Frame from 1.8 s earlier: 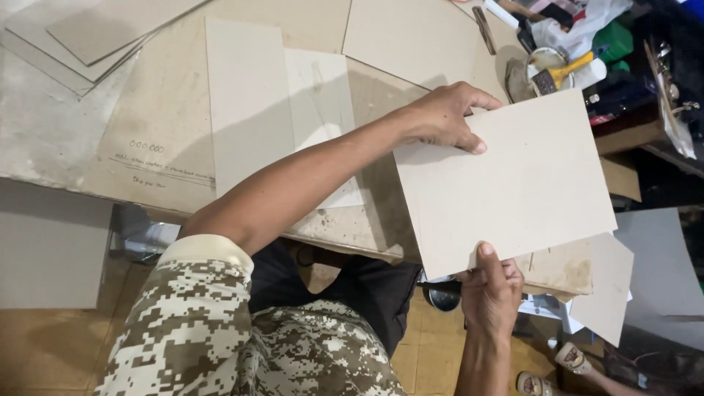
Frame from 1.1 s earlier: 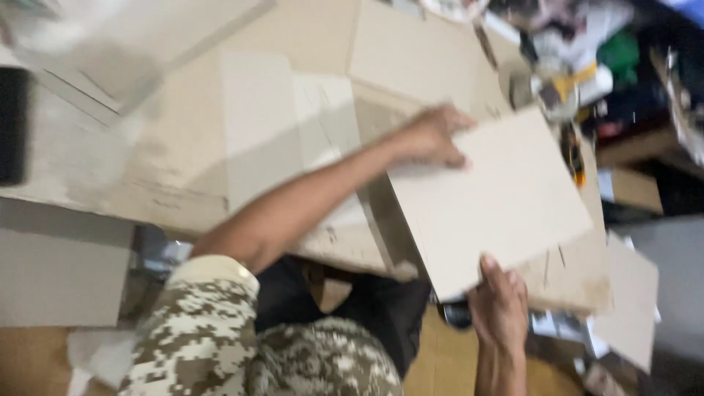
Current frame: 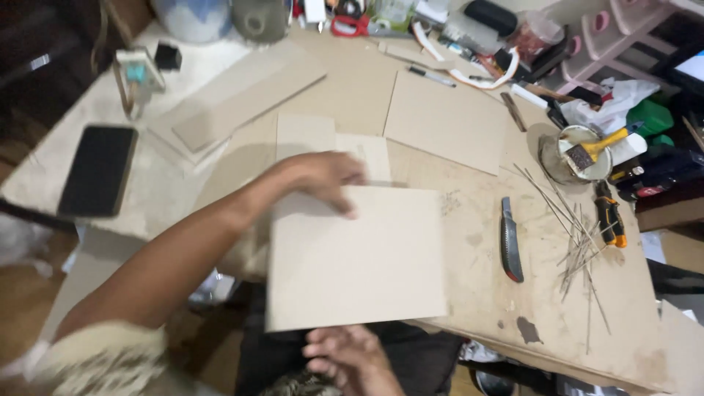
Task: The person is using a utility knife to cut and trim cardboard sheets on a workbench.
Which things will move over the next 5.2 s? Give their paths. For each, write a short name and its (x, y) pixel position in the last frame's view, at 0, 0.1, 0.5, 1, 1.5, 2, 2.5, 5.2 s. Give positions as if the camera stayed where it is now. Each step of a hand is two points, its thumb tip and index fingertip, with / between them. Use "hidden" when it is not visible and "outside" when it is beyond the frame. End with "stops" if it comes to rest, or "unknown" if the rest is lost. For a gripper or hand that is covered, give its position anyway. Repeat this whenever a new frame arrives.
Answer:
stack of grey cardboard sheets: (357, 256) (313, 253) (298, 213) (301, 205) (307, 202) (318, 202) (318, 201) (323, 198)
left hand: (350, 215)/(356, 188) (309, 209)/(319, 184) (289, 177)/(298, 161) (294, 171)/(299, 154) (296, 172)/(300, 151) (307, 171)/(312, 152) (311, 169)/(317, 150) (314, 169)/(317, 150)
right hand: (327, 345)/(320, 334) (287, 346)/(275, 335) (265, 292)/(252, 296) (270, 281)/(285, 276) (282, 292)/(274, 272) (294, 282)/(273, 267) (293, 290)/(279, 270) (367, 186)/(369, 162)

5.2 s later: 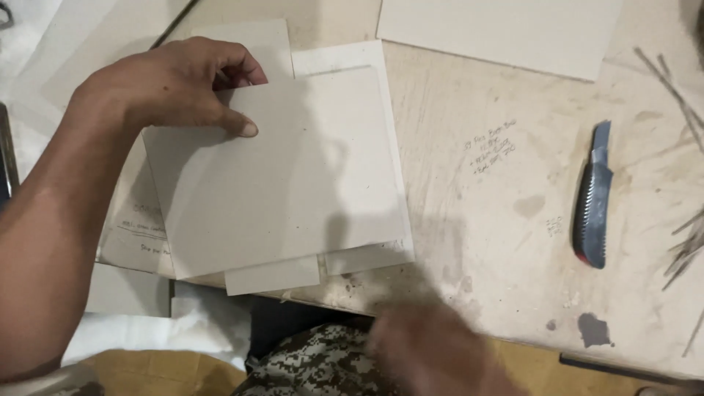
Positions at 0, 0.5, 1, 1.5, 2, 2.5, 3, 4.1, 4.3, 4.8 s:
stack of grey cardboard sheets: (277, 173) (279, 178) (268, 174) (308, 147) (242, 170) (261, 167) (264, 167) (216, 183) (207, 183) (201, 186)
left hand: (249, 133)/(257, 91) (257, 129)/(275, 82) (224, 129)/(207, 74) (155, 275)/(150, 235) (172, 273)/(162, 248) (173, 272)/(169, 249) (176, 274)/(166, 253) (188, 271)/(182, 250) (178, 273)/(174, 263) (177, 280)/(148, 266)
right hand: (295, 201)/(290, 156) (398, 260)/(388, 240) (373, 253)/(363, 245) (398, 237)/(390, 223) (374, 250)/(370, 235) (380, 212)/(406, 200) (387, 215)/(412, 198) (171, 181)/(160, 142) (152, 169)/(153, 122) (162, 167)/(158, 125)

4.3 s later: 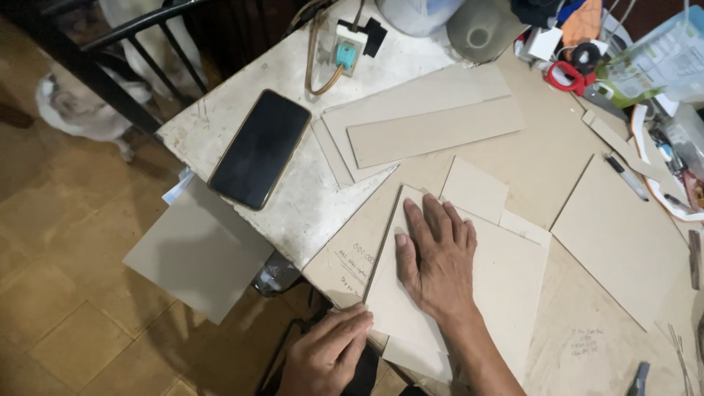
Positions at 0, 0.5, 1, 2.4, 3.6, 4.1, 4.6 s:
stack of grey cardboard sheets: (454, 282) (451, 282) (455, 283) (475, 296) (473, 295) (458, 285) (440, 276)
left hand: (367, 329)/(371, 319) (354, 332)/(355, 312) (360, 332)/(367, 326) (543, 367)/(554, 269) (538, 368)/(551, 270) (519, 361)/(535, 263) (488, 354)/(509, 270)
right hand: (401, 240)/(408, 204) (403, 240)/(406, 206) (400, 239)/(405, 205) (396, 261)/(403, 222) (400, 271)/(402, 227) outside/(360, 381) outside

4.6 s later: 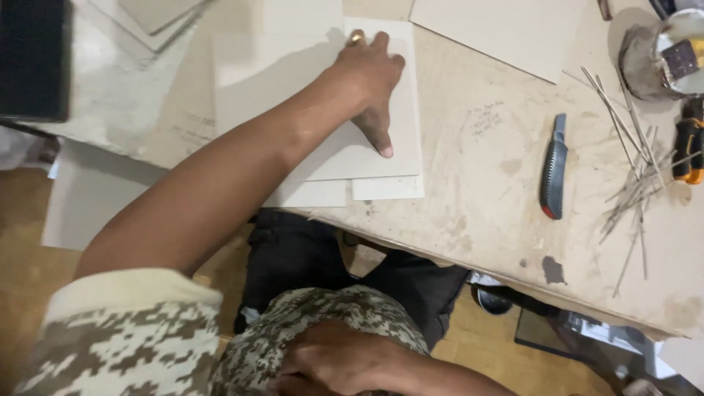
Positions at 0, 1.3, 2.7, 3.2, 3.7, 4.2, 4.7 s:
stack of grey cardboard sheets: (313, 108) (307, 101) (318, 110) (307, 106) (322, 96) (320, 99) (316, 97)
utility knife: (553, 171) (553, 171) (553, 171) (552, 149) (457, 116) (422, 78) (422, 73)
left hand: (387, 160)/(387, 73) (350, 126)/(346, 64) (323, 98)/(339, 69) (358, 130)/(370, 66) (396, 139)/(392, 45) (399, 144)/(391, 45) (396, 142)/(394, 40)
right hand: (272, 388)/(287, 388) (264, 180)/(251, 166) (327, 176)/(330, 158) (553, 160)/(570, 141) (454, 131)/(469, 102) (423, 97)/(436, 55) (421, 92)/(434, 53)

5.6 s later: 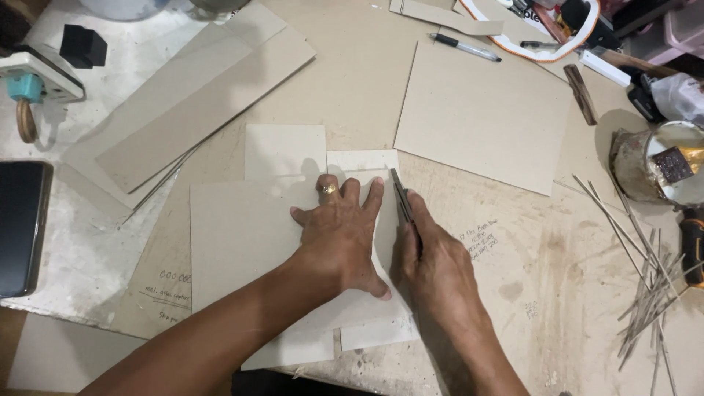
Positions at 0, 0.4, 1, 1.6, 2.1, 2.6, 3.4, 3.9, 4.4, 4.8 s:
stack of grey cardboard sheets: (295, 251) (296, 254) (295, 253) (304, 251) (307, 249) (298, 253) (296, 256) (297, 255) (313, 254) (314, 253)
utility knife: (406, 213) (409, 228) (419, 285) (434, 361) (442, 371) (434, 244) (410, 224) (424, 263) (440, 355) (446, 375)
left hand: (382, 302)/(375, 187) (380, 302)/(375, 191) (390, 303)/(376, 185) (389, 301)/(379, 181) (392, 304)/(379, 182) (395, 304)/(381, 181) (386, 306)/(376, 190) (392, 306)/(380, 185) (397, 305)/(382, 182) (398, 306)/(382, 181)
right hand: (411, 227)/(415, 195) (415, 241)/(414, 207) (420, 306)/(423, 258) outside/(432, 348) outside/(438, 361) (420, 257)/(430, 215) (410, 234)/(412, 197) (418, 270)/(415, 224) (423, 391)/(428, 331) outside/(437, 357)

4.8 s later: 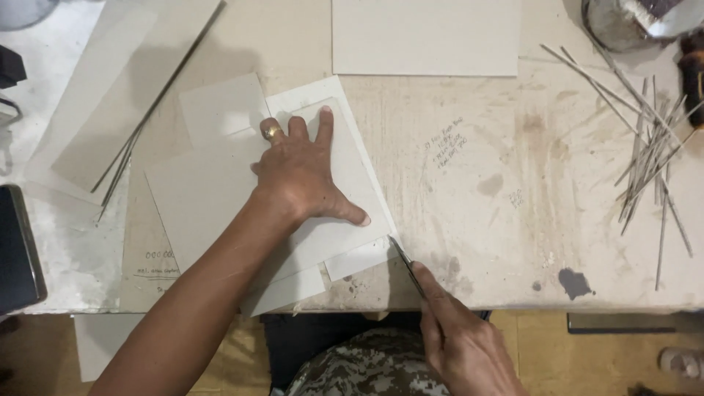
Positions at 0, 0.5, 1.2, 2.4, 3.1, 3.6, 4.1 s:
utility knife: (412, 272) (405, 173) (357, 142) (410, 265) (368, 147) (359, 141) (359, 143)
right hand: (425, 315)/(420, 265) (407, 212)/(408, 165) (361, 160)/(360, 125) (423, 316)/(417, 262) (375, 170)/(373, 129) (362, 161)/(362, 123) (365, 159)/(363, 123)

